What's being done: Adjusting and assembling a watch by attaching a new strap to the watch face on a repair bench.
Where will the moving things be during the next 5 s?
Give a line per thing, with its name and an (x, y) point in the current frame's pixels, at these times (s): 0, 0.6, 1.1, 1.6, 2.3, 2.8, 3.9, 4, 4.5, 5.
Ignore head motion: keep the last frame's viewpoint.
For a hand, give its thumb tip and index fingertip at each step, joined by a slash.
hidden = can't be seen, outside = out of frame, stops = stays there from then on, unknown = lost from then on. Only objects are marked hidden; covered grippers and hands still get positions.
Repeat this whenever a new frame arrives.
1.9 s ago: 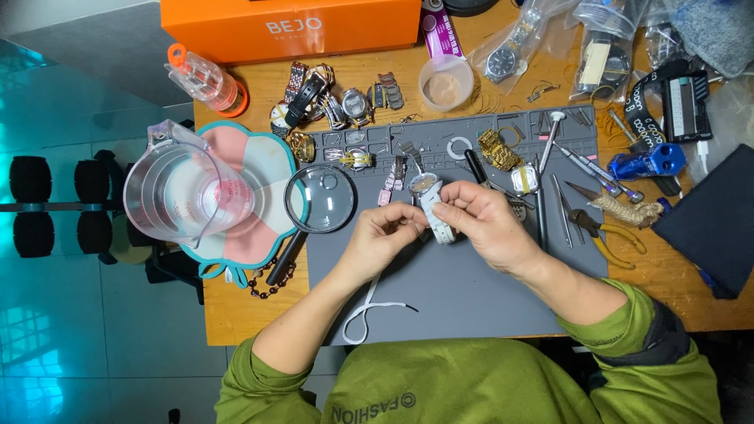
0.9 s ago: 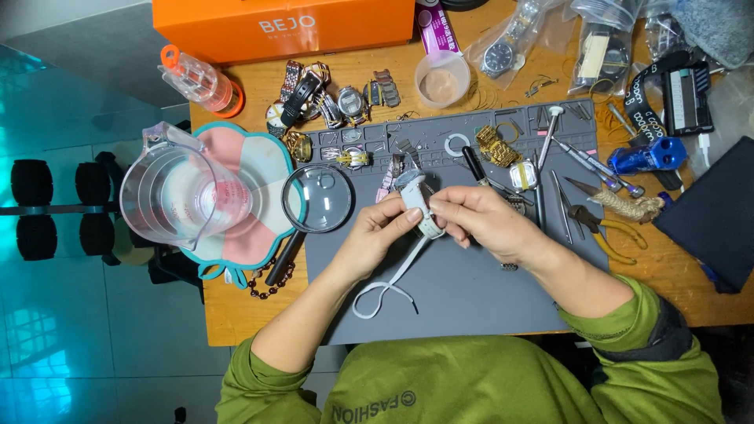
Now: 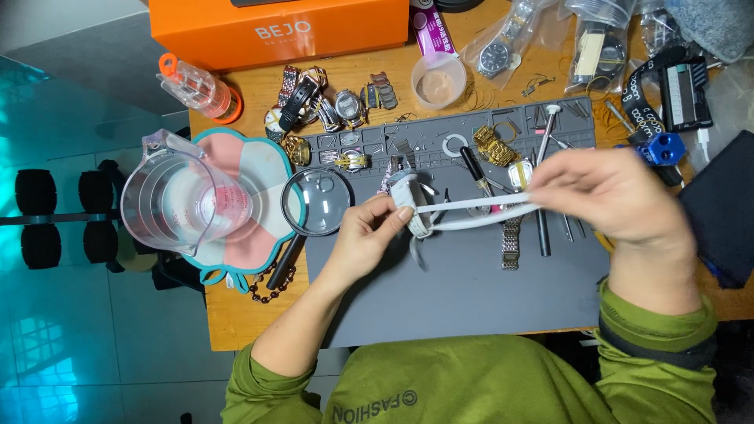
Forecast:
white-strap wristwatch: (409, 205) (409, 196) (415, 205) (404, 204) (379, 190) (379, 186) (428, 202) (427, 203) (425, 203) (418, 201)
flat white shoelace: (483, 212) (514, 121) (511, 124) (506, 126) (423, 223) (391, 275) (378, 313) (379, 313) (379, 310) (388, 297)
left hand: (409, 210)/(416, 219) (407, 201)/(414, 207) (417, 214)/(418, 212) (413, 211)/(416, 209) (399, 195)/(401, 197) (396, 199)/(392, 195) (417, 220)/(413, 217) (415, 219)/(416, 218) (419, 223)/(422, 214) (421, 220)/(425, 222)
right hand: (538, 195)/(526, 188) (432, 199)/(422, 209) (428, 200)/(422, 195) (429, 198)/(421, 198) (399, 272)/(400, 272) (396, 313)/(395, 310) (436, 196)/(428, 197) (433, 199)/(426, 199) (431, 201)/(425, 200) (433, 200)/(420, 204)

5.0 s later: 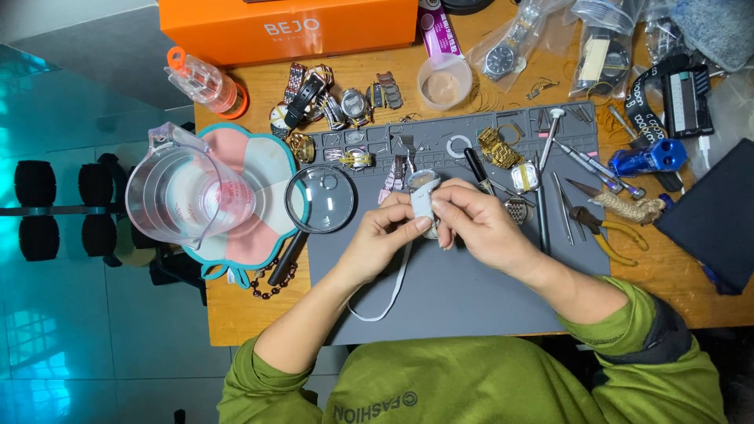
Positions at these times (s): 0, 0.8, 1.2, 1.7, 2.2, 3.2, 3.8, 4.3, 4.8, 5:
white-strap wristwatch: (424, 203) (420, 215) (425, 212) (423, 202) (413, 197) (408, 190) (406, 185) (412, 201) (435, 209) (437, 209)
flat white shoelace: (392, 297) (403, 279) (404, 278) (555, 142) (517, 129) (430, 216) (393, 260) (377, 318) stops
left hand: (427, 221)/(431, 223) (424, 218)/(425, 219) (425, 221)/(425, 214) (414, 212)/(422, 201) (419, 212)/(421, 196) (411, 204)/(408, 207) (409, 204)/(406, 202) (422, 223)/(412, 217) (428, 226)/(430, 224) (430, 227)/(434, 226)
right hand: (439, 202)/(426, 206) (446, 217)/(439, 220) (453, 217)/(449, 222) (651, 97)/(673, 80) (437, 200)/(425, 196) (403, 261)/(397, 261) (396, 294)/(392, 288) (440, 227)/(439, 218) (442, 197)/(436, 208) (445, 197)/(441, 209)

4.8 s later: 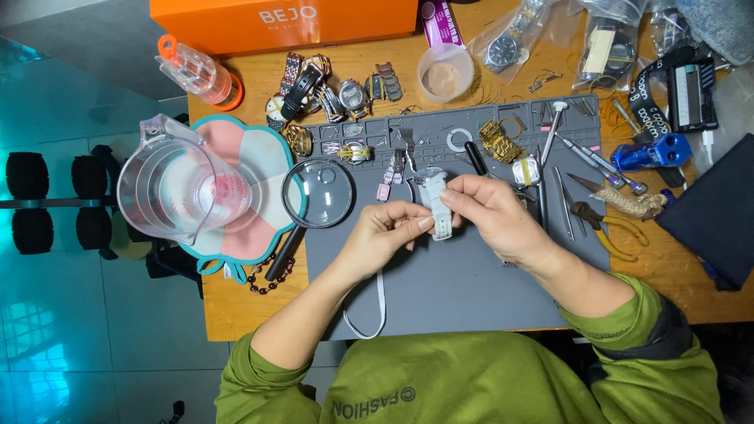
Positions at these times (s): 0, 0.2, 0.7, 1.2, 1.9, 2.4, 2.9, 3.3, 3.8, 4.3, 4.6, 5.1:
white-strap wristwatch: (436, 204) (438, 204) (436, 208) (428, 212) (424, 201) (418, 203) (422, 204) (424, 207) (418, 187) (415, 190) (413, 186) (413, 193)
flat white shoelace: (381, 311) (380, 312) (381, 312) (382, 304) (378, 302) (463, 211) (505, 158) (515, 148) (515, 140) (496, 173) (494, 175) (434, 238)
left hand: (428, 221)/(431, 219) (430, 222)/(435, 221) (429, 220)/(434, 219) (426, 224)/(423, 221) (433, 228)/(424, 223) (415, 208)/(417, 204) (421, 212)/(424, 207) (425, 214)/(430, 204) (423, 217)/(427, 200) (412, 207)/(417, 205) (417, 208)/(419, 199) (426, 216)/(424, 200)
right hand: (443, 192)/(437, 203) (446, 191)/(443, 204) (442, 197)/(436, 208) (434, 204)/(425, 216) (433, 205)/(429, 218) (493, 215)/(485, 218) (609, 124)/(606, 112) (449, 208)/(445, 210) (456, 198)/(450, 196) (424, 226)/(421, 226) (421, 222)/(418, 220) (438, 206)/(436, 198)

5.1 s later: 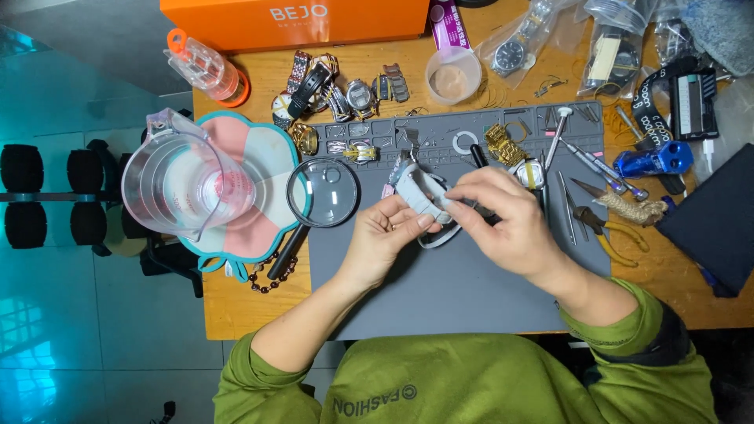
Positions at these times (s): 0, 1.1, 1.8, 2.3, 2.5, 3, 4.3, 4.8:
white-strap wristwatch: (421, 194) (450, 215) (441, 213) (437, 214) (436, 213) (435, 209) (409, 184) (420, 197)
flat white shoelace: (441, 239) (432, 252) (423, 177) (426, 176) (431, 177) (471, 222) (439, 223) (372, 288)
left hand: (433, 217)/(431, 201) (439, 234)/(433, 221) (434, 235)/(441, 234) (436, 219)/(437, 235) (434, 218)/(432, 235) (440, 227)/(439, 221) (412, 194)/(405, 190) (432, 215)/(425, 202)
right hand: (447, 207)/(446, 199) (446, 206)/(453, 220) (434, 206)/(439, 217) (442, 205)/(428, 213) (440, 216)/(438, 222) (460, 229)/(456, 230) (423, 258)/(418, 255) (447, 199)/(443, 195)

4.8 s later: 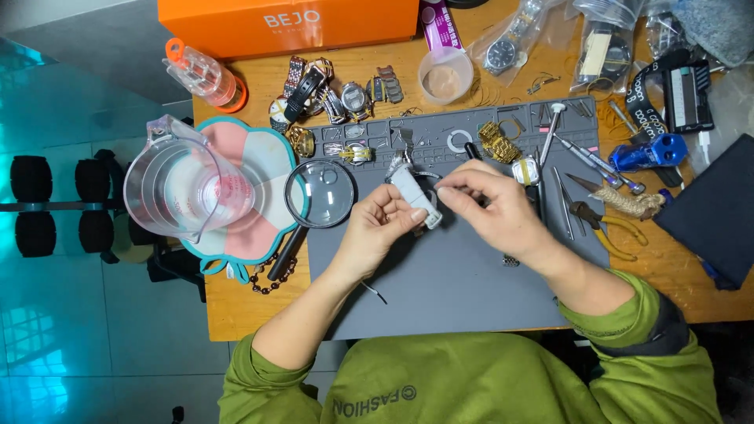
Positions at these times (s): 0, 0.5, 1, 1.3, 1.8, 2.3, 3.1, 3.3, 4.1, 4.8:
white-strap wristwatch: (413, 196) (425, 194) (426, 195) (427, 196) (431, 202) (427, 197) (419, 201) (421, 203) (421, 203) (411, 192)
flat white shoelace: (368, 286) (369, 285) (369, 285) (369, 285) (369, 282) (371, 283) (396, 249) (393, 249) (438, 210) (417, 237)
left hand: (425, 212)/(419, 200) (431, 220)/(426, 200) (429, 225)/(425, 202) (428, 223)/(423, 201) (421, 214)/(416, 205) (423, 215)/(424, 209) (424, 204)/(430, 212) (425, 205)/(429, 213) (423, 204)/(426, 209) (402, 191)/(407, 196)
right hand: (440, 196)/(435, 192) (434, 190)/(430, 195) (435, 191)/(432, 197) (436, 192)/(433, 198) (439, 191)/(433, 195) (435, 191)/(429, 195) (442, 183)/(426, 197) (432, 206)/(425, 206) (449, 207)/(443, 206) (442, 307)/(425, 308)

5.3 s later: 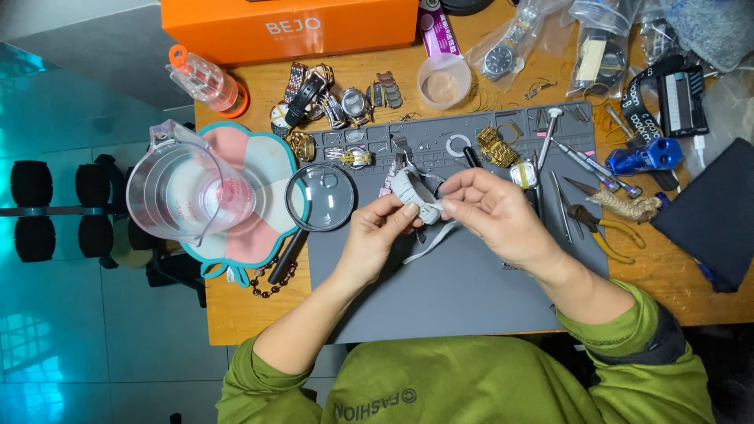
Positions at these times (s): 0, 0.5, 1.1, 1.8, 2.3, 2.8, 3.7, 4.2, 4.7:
white-strap wristwatch: (415, 196) (418, 185) (434, 209) (426, 213) (427, 212) (413, 205) (423, 210) stops
flat white shoelace: (436, 239) (422, 218) (434, 237) (435, 222) (434, 225) (420, 217) (437, 171) (427, 165) (432, 167)
left hand: (415, 207)/(419, 202) (408, 201)/(420, 207) (427, 230)/(435, 211) (413, 221)/(427, 212) (419, 227)/(427, 215) (400, 205)/(409, 204) (429, 235)/(436, 226) (441, 246)/(441, 241) (447, 251)/(446, 246)
right hand: (447, 206)/(442, 190) (417, 250)/(409, 251) (439, 259)/(429, 268) (450, 235)/(446, 244) (444, 237)/(441, 246) (438, 224)/(424, 233) (467, 201)/(459, 198) (430, 220)/(438, 218) (431, 222)/(430, 221)

